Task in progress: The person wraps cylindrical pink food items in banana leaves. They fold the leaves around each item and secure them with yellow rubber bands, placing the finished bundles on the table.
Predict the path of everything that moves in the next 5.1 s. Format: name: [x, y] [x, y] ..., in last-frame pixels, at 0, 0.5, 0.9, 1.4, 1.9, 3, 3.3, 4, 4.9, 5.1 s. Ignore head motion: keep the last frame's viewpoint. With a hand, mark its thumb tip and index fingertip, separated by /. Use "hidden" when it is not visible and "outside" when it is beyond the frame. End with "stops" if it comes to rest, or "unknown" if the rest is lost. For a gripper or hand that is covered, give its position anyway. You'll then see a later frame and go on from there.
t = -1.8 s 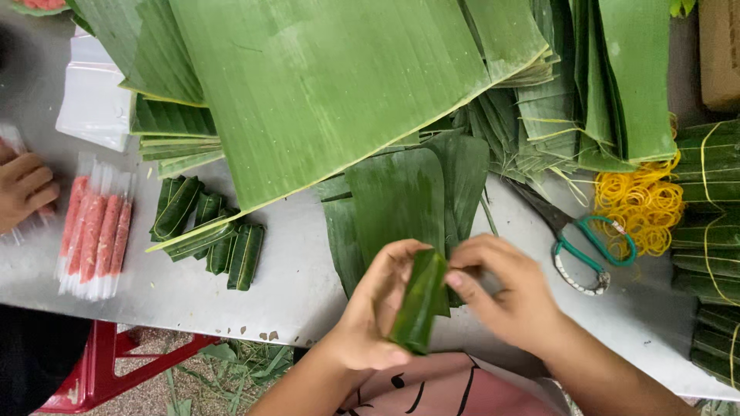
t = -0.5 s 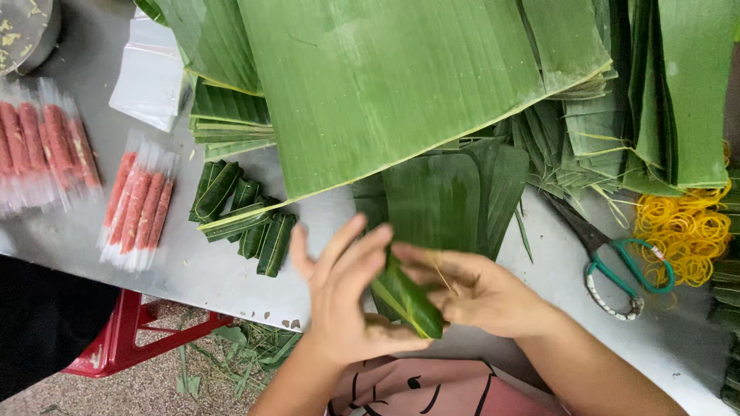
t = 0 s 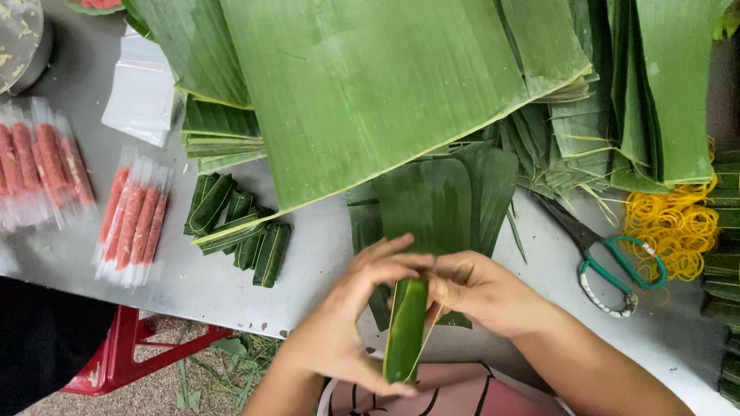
banana leaf bundle: [406, 329] [270, 243] hidden hidden hidden [291, 294] stops
large banana leaf: [376, 81] [374, 84] [362, 148] [552, 126] [336, 190] [672, 70] [306, 199] [704, 96] hidden hidden
torn banana leaf strips: hidden hidden hidden hidden hidden hidden hidden [298, 126] [399, 246] [354, 357]
left hand: [415, 389]/[408, 275] [275, 302]/[266, 242] [302, 229]/[305, 212] [129, 262]/[132, 222] [285, 254]/[314, 220] [91, 315]/[92, 274] [310, 258]/[319, 225] [375, 258]/[342, 201] [311, 356]/[309, 341] [252, 399]/[217, 337]
right hand: [434, 294]/[400, 279] [413, 157]/[416, 180] [412, 234]/[409, 244] [532, 241]/[517, 283] [394, 318]/[389, 313] [595, 80]/[560, 115] [384, 246]/[375, 239] outside [510, 124]/[500, 119] [490, 119]/[483, 125]

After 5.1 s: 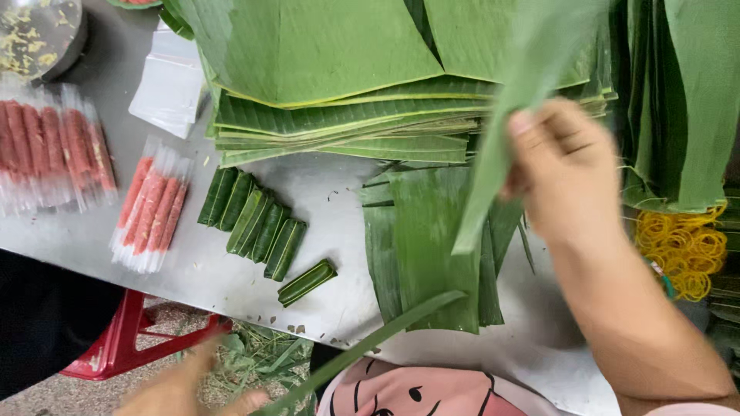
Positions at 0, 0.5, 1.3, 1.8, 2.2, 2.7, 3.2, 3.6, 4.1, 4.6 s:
large banana leaf: [341, 46] [341, 46] [314, 86] [355, 97] [491, 46] [363, 61] stops
torn banana leaf strips: [358, 352] [195, 97] [219, 156] [237, 186] [102, 246] [420, 181] [412, 277] [438, 291] [484, 229] [436, 235]
left hand: [257, 388]/[224, 325] [173, 91]/[173, 94] [216, 146]/[225, 120] [255, 179]/[269, 161] [8, 267]/[27, 241] [394, 250]/[409, 246] [415, 234]/[426, 227] [446, 302]/[438, 287] [285, 222]/[261, 200] [157, 227]/[140, 225]
right hand: [514, 121]/[506, 127] [378, 120]/[380, 101] [475, 105]/[379, 142] [448, 151]/[435, 175] [494, 80]/[476, 100] [420, 158]/[414, 148] [462, 257]/[445, 246] [432, 238]/[468, 236] [536, 251]/[534, 233] [435, 305]/[413, 272]

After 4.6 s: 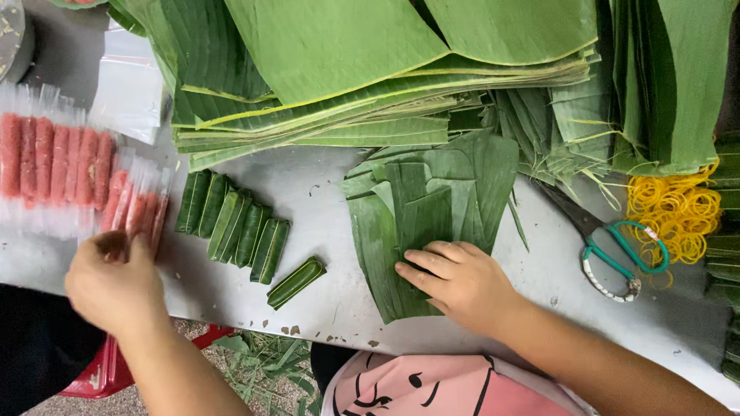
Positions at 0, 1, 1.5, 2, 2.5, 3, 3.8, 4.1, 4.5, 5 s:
torn banana leaf strips: [422, 225] [426, 230] [426, 226] [427, 214] [419, 195] [412, 250] hidden hidden hidden hidden
pink food stick in plastic: [129, 231] [427, 266] hidden hidden hidden [399, 266] hidden hidden hidden hidden
banana leaf wrapper: [419, 289] [419, 289] [419, 289] [419, 289] [419, 289] [439, 220] [439, 225] [442, 206] [435, 189] [429, 194]
left hand: [135, 242]/[116, 242] [406, 274]/[399, 265] [417, 259]/[414, 245] [423, 253]/[422, 233] [410, 217]/[414, 200] [425, 333]/[429, 301] [427, 269]/[425, 246] [424, 239]/[421, 224] [415, 228]/[412, 205] [421, 214]/[404, 173]
right hand: [427, 297]/[401, 266] [452, 275]/[458, 264] [445, 276]/[440, 253] [440, 261]/[437, 235] [437, 242]/[427, 211] [442, 284]/[431, 256] [441, 273]/[440, 246] [441, 254]/[438, 232] [443, 234]/[433, 204] [441, 214]/[436, 168]

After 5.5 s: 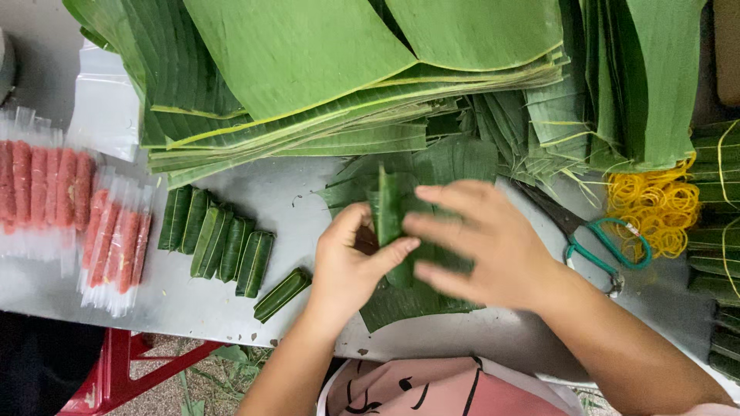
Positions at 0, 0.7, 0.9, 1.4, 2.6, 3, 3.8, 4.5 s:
banana leaf wrapper: [391, 225] [405, 271] [424, 299] [422, 280] [464, 280] [395, 259] [392, 257] [378, 295]
yellow rubber band: hidden hidden hidden hidden hidden [621, 199] [402, 272] [432, 258]
left hand: [410, 246]/[394, 221] [413, 296]/[408, 216] [414, 309]/[436, 238] [422, 315]/[406, 228] [442, 334]/[408, 228] [403, 305]/[369, 217] [412, 287]/[361, 199] [428, 331]/[343, 263]
right hand: [422, 265]/[411, 216] [418, 318]/[399, 251] [417, 313]/[401, 284] [434, 309]/[417, 253] [639, 212]/[657, 210] [634, 197]/[645, 195] [439, 330]/[442, 323] [465, 257]/[422, 227]

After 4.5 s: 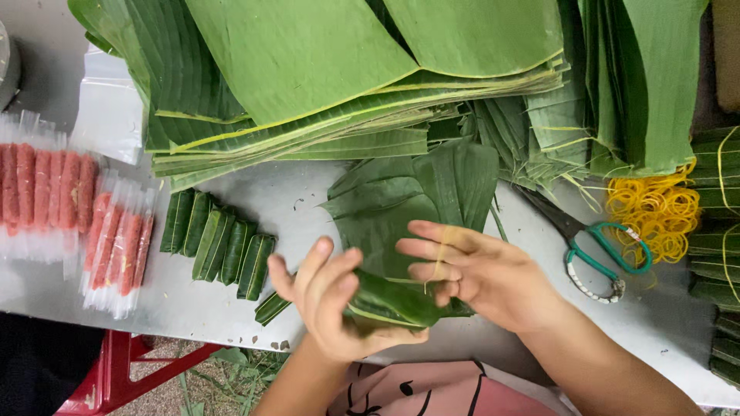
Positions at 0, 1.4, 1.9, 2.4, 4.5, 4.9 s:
banana leaf bundle: [275, 305] [263, 263] hidden hidden [260, 261] [260, 261]
large banana leaf: [301, 58] [295, 56] [267, 132] [299, 92] hidden hidden
banana leaf wrapper: [391, 300] [288, 283] hidden hidden [282, 271] [282, 271]
torn banana leaf strips: hidden hidden hidden [150, 170] [283, 151] [389, 287]
left hand: [433, 337]/[349, 267] [295, 292]/[283, 252] [167, 190]/[244, 154] [199, 182]/[202, 178] [351, 236]/[343, 226] [372, 242]/[376, 233]
right hand: [470, 263]/[426, 233] [360, 102]/[355, 49] [389, 205]/[364, 203] [399, 183]/[366, 153] [335, 279]/[316, 223] [401, 272]/[393, 243]

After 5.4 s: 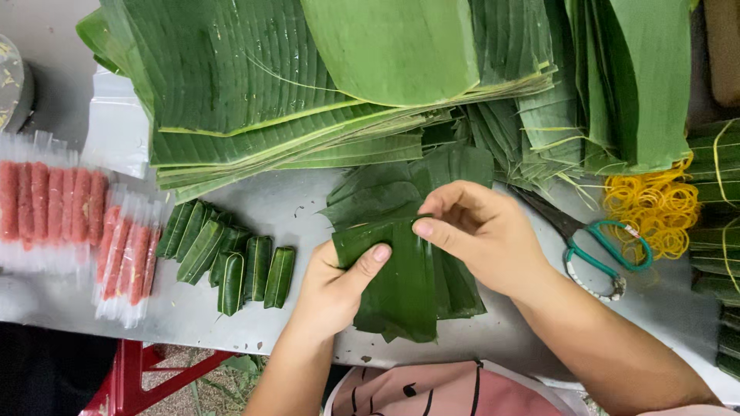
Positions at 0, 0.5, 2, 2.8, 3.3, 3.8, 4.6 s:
torn banana leaf strips: [391, 277] [320, 239] [396, 237] [400, 245] [401, 240] [398, 228] [397, 259]
pink food stick in plastic: hidden hidden [350, 291] [396, 285] hidden hidden hidden
banana leaf wrapper: [387, 273] [387, 273] [387, 273] [387, 273] [387, 273] [387, 273] [394, 233]
left hand: [382, 251]/[396, 239] [274, 215]/[279, 200] [343, 297]/[342, 278] [400, 327]/[393, 290] [393, 296]/[388, 275] [394, 260]/[389, 240] [400, 339]/[400, 319]
right hand: [425, 230]/[426, 216] [649, 174]/[623, 176] [410, 303]/[398, 283] [436, 321]/[412, 285] [426, 295]/[415, 269] [415, 260]/[407, 234] [425, 292]/[406, 262]

